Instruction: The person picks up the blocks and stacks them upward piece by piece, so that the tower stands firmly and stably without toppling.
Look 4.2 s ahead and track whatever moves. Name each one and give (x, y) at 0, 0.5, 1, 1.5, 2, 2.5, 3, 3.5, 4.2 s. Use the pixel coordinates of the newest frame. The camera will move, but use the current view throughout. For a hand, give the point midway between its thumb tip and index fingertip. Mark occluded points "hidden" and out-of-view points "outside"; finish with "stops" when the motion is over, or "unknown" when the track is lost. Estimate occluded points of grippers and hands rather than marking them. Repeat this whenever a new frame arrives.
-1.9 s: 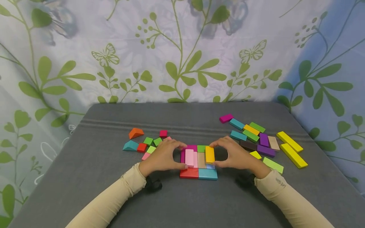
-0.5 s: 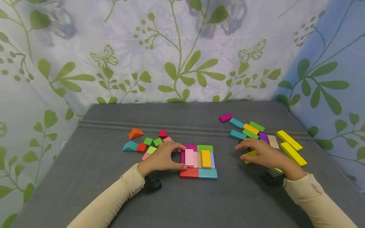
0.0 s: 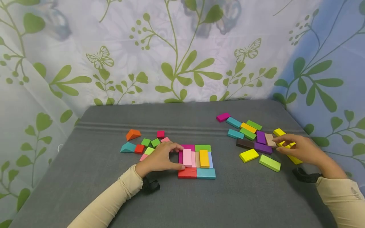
long yellow block: (293, 156) (293, 156) (291, 146) (269, 139) (237, 137) (215, 140) (200, 145) (194, 148) (194, 148)

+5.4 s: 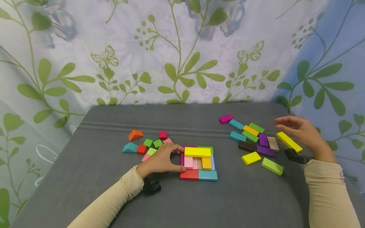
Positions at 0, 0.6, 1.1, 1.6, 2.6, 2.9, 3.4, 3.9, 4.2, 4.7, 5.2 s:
long yellow block: (289, 142) (289, 142) (289, 140) (290, 138) (261, 129) (255, 130) (238, 134) (224, 140) (213, 147) (201, 157) (198, 161)
right hand: (279, 126) (307, 139) unknown

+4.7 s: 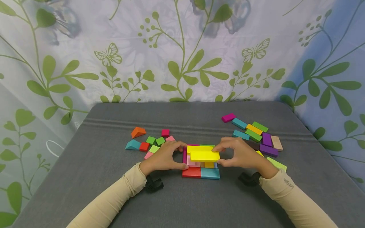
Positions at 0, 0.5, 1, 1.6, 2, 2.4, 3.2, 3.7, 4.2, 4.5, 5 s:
dark brown block: (251, 145) (251, 145) (251, 145) (251, 145) (251, 145) (251, 145) (249, 144) (238, 143) (229, 145) (216, 145) (202, 153)
right hand: (218, 158) (215, 163) (214, 164) (214, 158) (214, 157) (214, 157) (254, 142) (239, 144) (232, 146) (220, 146) (205, 154)

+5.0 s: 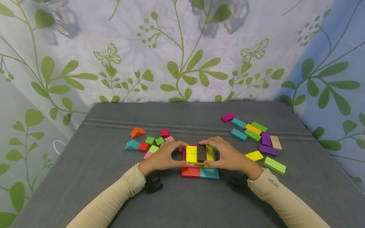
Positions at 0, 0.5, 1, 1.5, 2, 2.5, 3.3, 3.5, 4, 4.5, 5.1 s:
teal rectangular block: (239, 135) (239, 135) (239, 135) (239, 135) (234, 140) (228, 142) (206, 151) (204, 152) stops
right hand: (204, 154) (199, 154) (204, 148) (242, 130) (234, 137) (232, 143) (211, 153) (209, 154) (211, 153) (246, 152) (257, 157)

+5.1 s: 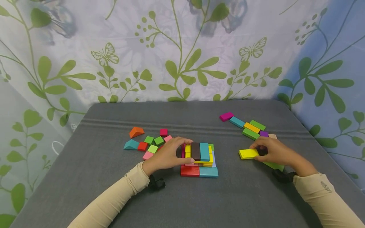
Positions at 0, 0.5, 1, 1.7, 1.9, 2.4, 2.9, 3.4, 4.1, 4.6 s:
short yellow block: (249, 154) (231, 148) (211, 144) (200, 145) stops
teal rectangular block: (237, 122) (237, 122) (237, 122) (237, 122) (237, 122) (237, 122) (237, 122) (237, 121) (217, 137) (205, 155)
right hand: (255, 156) (239, 151) (218, 147) (207, 147) (207, 146) (226, 127) (243, 121) (244, 123) (226, 140) (213, 157)

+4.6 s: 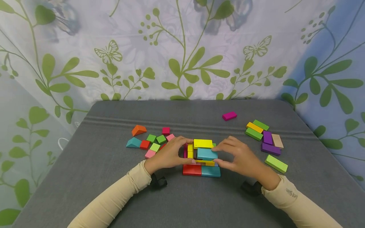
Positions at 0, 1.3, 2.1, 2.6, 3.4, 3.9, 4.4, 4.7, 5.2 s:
magenta rectangular block: (230, 116) (230, 116) (230, 116) (230, 116) (229, 116) (226, 119) (217, 126) (209, 134) (204, 142)
right hand: (216, 157) (213, 150) (213, 150) (230, 129) (237, 113) (233, 120) (225, 129) (219, 136) (213, 144)

